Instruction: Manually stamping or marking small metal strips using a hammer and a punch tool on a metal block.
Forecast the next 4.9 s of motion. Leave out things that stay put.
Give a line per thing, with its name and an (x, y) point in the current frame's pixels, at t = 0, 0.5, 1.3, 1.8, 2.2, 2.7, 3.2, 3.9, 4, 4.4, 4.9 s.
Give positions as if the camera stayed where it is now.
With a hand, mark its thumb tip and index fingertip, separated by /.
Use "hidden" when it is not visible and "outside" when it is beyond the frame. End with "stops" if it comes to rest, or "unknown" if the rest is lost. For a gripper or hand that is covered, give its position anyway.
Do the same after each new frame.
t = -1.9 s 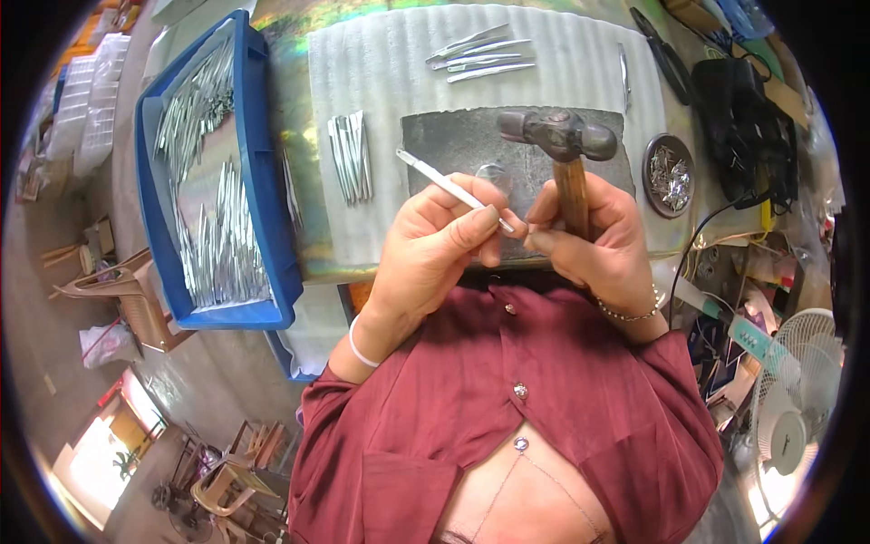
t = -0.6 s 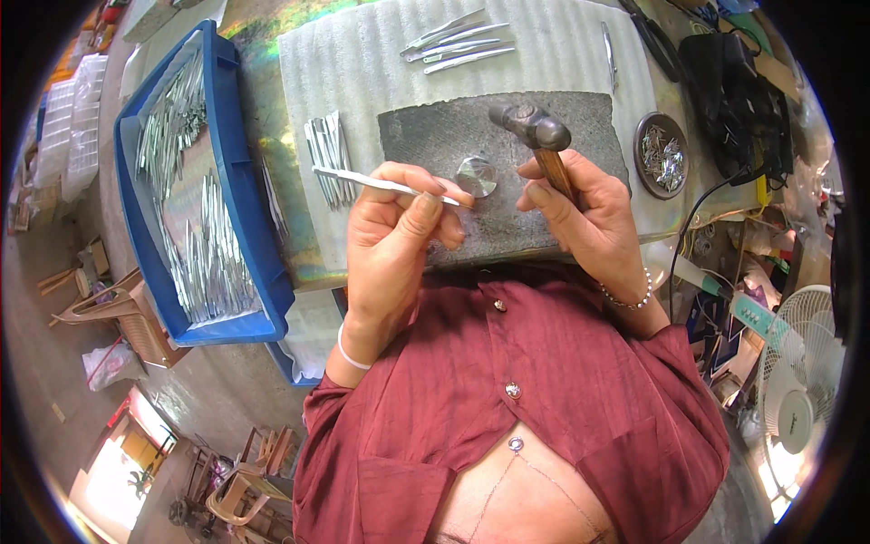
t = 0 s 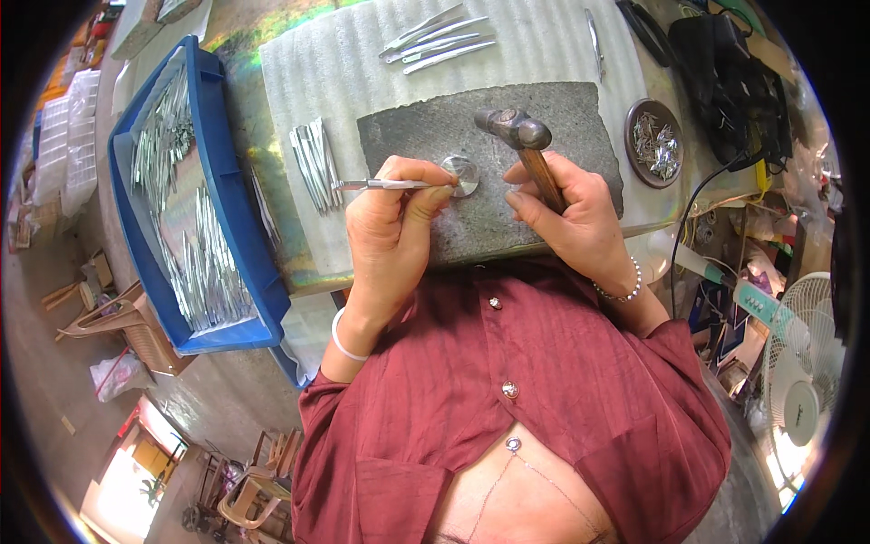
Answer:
ball-peen hammer with wooden handle: (531, 158) (528, 161) (528, 161) (527, 160) (531, 178) (494, 225) (595, 248) (568, 256) (609, 275) (661, 247) (546, 153)
thin silver metal strip: (394, 185) (397, 189) (394, 181) (399, 187) (468, 211) (473, 202) (477, 193) (480, 209) (482, 192) (473, 182) (319, 166)
left hand: (442, 186)/(444, 180) (440, 189)/(444, 181) (440, 183)/(440, 178) (443, 186)/(443, 181) (442, 206)/(465, 182) (468, 210)/(469, 196) (465, 194)/(467, 186) (463, 193)/(462, 186) (469, 198)/(465, 191) (464, 191)/(463, 185) (338, 172)/(376, 158)
right hand: (517, 201)/(516, 181) (518, 201)/(515, 182) (515, 198)/(517, 179) (515, 198)/(517, 177) (507, 227)/(505, 196) (506, 267)/(484, 242) (606, 286)/(587, 219) (596, 281)/(572, 218) (610, 313)/(615, 250) (644, 289)/(649, 212) (574, 161)/(570, 122)

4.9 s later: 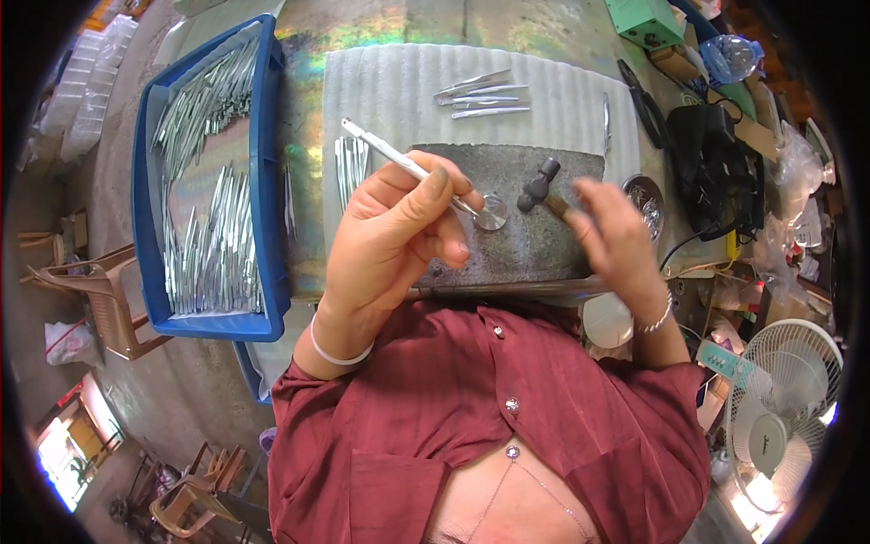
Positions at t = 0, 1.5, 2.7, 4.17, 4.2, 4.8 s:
thin silver metal strip: (409, 166) (497, 230) (515, 285) (524, 243) (518, 242) (455, 219)
thin silver metal strip with small fitting: (606, 125) (518, 235) (525, 270) (560, 229) (585, 217) (609, 128)
left hand: (426, 175)/(457, 173) (495, 246)/(496, 228) (526, 258)/(512, 263) (541, 223)/(525, 227) (533, 219)/(520, 223) (442, 210)/(438, 199)
right hand: (579, 216)/(581, 184) (520, 230)/(518, 214) (526, 208)/(526, 227) (596, 157)/(580, 174) (609, 144)/(590, 161) (601, 101)/(610, 99)

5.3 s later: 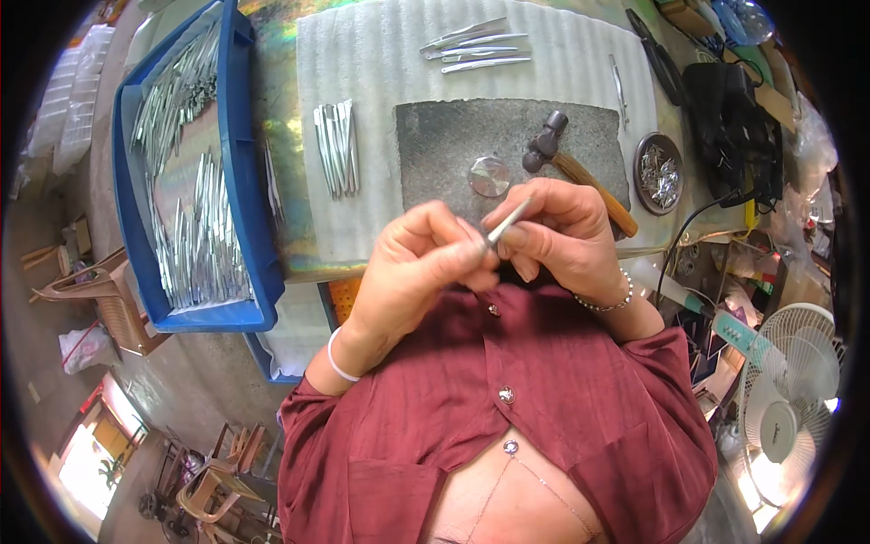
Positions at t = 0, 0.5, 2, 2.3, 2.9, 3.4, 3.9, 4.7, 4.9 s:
thin silver metal strip: (498, 231) (479, 269) (488, 228) (496, 230) (505, 221) (502, 225) (492, 231) (314, 172) (328, 134)
left hand: (462, 245)/(457, 247) (477, 284)/(474, 269) (498, 255)/(473, 230) (507, 247)/(487, 216) (516, 240)/(493, 217) (501, 230)/(499, 223) (489, 227)/(496, 218) (301, 152)/(309, 145) (345, 121)/(331, 114)
right hand: (509, 238)/(494, 220) (480, 235)/(479, 242) (490, 174)/(460, 180) (502, 165)/(471, 175) (518, 158)/(491, 162) (493, 172)/(505, 181) (473, 174)/(497, 183) (512, 195)/(502, 163) (502, 236)/(498, 213)

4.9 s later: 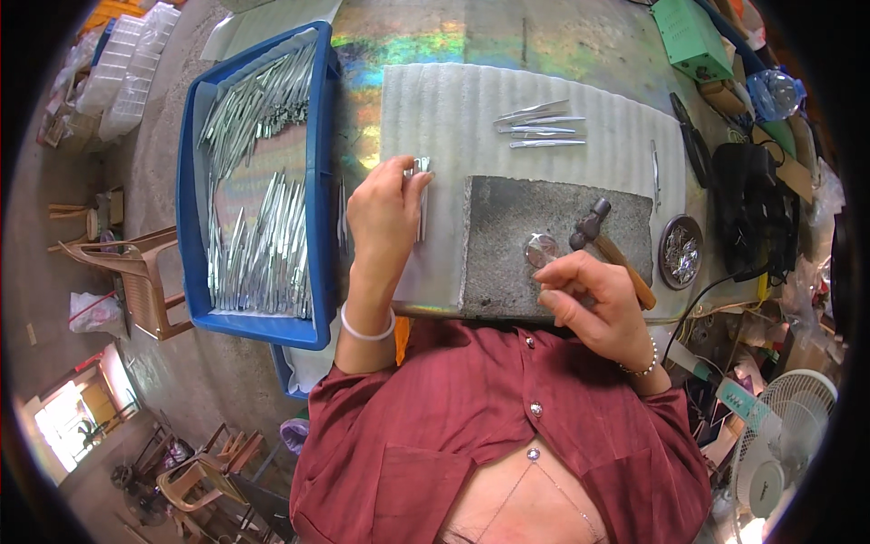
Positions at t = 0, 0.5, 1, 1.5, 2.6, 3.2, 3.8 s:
ball-peen hammer with wooden handle: (608, 249) (608, 249) (611, 250) (604, 254) (689, 244) (714, 249) (672, 250)
thin silver metal strip: hidden hidden hidden (531, 104) (495, 251) (491, 241) (494, 234)
left hand: (423, 176)/(411, 167) (424, 183)/(397, 155) (493, 130)/(488, 114) (522, 112)/(506, 105) (483, 247)/(498, 235) (499, 254)/(505, 233) (502, 254)/(513, 241)
right hand: (548, 300)/(547, 281) (540, 302)/(538, 283) (605, 270)/(614, 239) (613, 280)/(622, 256) (681, 256)/(690, 255) (701, 245)/(698, 247) (646, 280)/(639, 270)

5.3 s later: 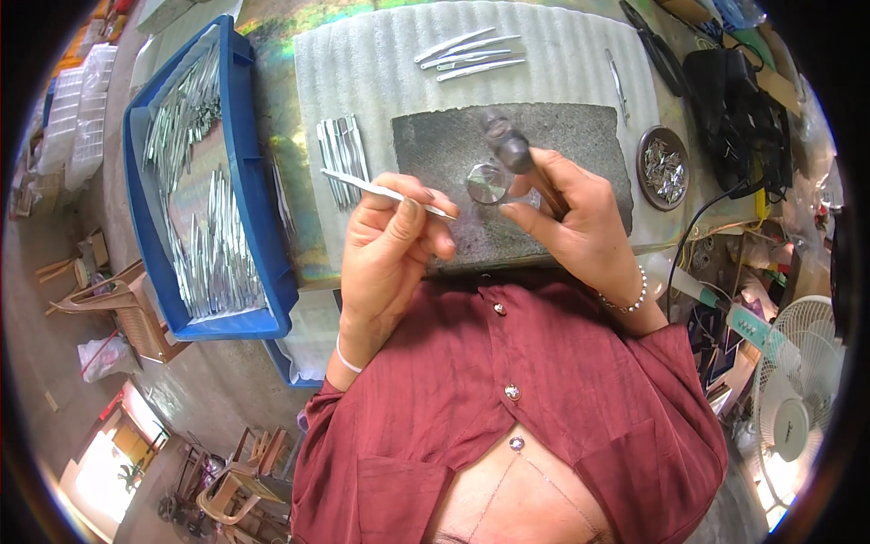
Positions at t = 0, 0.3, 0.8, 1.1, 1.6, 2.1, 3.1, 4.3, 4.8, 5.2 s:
ball-peen hammer with wooden handle: (533, 174) (484, 174) (561, 169) (555, 169) (554, 166) (554, 225) (621, 265) (646, 275) (763, 432) (642, 340)
thin silver metal strip: (387, 193) (387, 186) (424, 176) (425, 179) (443, 192) (461, 195) (499, 202) stops
left hand: (406, 203)/(419, 193) (433, 199)/(438, 190) (467, 188)/(469, 185) (468, 190)/(472, 186) (470, 196)/(478, 187) (474, 215)/(491, 196) (494, 198)/(493, 190) (491, 197)/(488, 192) stops
right hand: (507, 213)/(510, 169) (497, 209)/(494, 159) (538, 201)/(539, 182) (537, 200)/(537, 187) (538, 198)/(539, 187) (520, 249)/(516, 196) (630, 289)/(634, 228) (652, 301)/(654, 230) (730, 381)/(721, 357) (648, 335)/(656, 302)

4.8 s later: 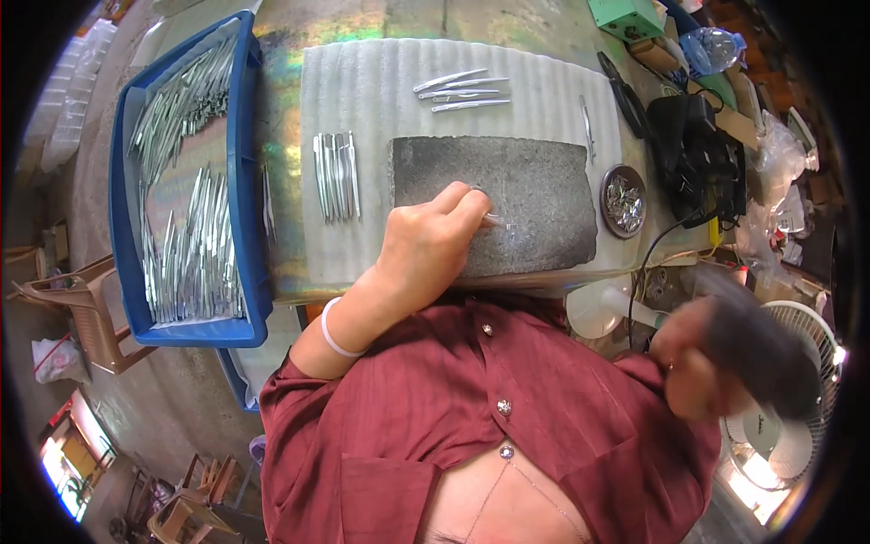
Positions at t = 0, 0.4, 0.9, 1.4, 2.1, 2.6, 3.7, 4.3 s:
ball-peen hammer with wooden handle: (741, 347) (631, 295) (551, 178) (521, 172) stops
thin silver metal strip with small fitting: (587, 128) (587, 128) (587, 128) (584, 123) (525, 237) (497, 226) (500, 253) (506, 260)
thin silver metal strip: (488, 218) (484, 218) (379, 157) (406, 180) (481, 206) (479, 230) (490, 267) (495, 273)
left hand: (474, 219)/(478, 212) (473, 222)/(473, 216) (399, 160)/(422, 167) (430, 181)/(428, 153) (478, 223)/(489, 195) (482, 242)/(481, 231) (503, 229)/(500, 246) (512, 235)/(500, 255)
right hand: (700, 343)/(689, 327) (625, 315)/(631, 284) (563, 211)/(563, 173) (583, 117)/(592, 99) (527, 219)/(520, 210) (495, 223)/(494, 204) (503, 191)/(511, 210) (519, 199)/(519, 215)

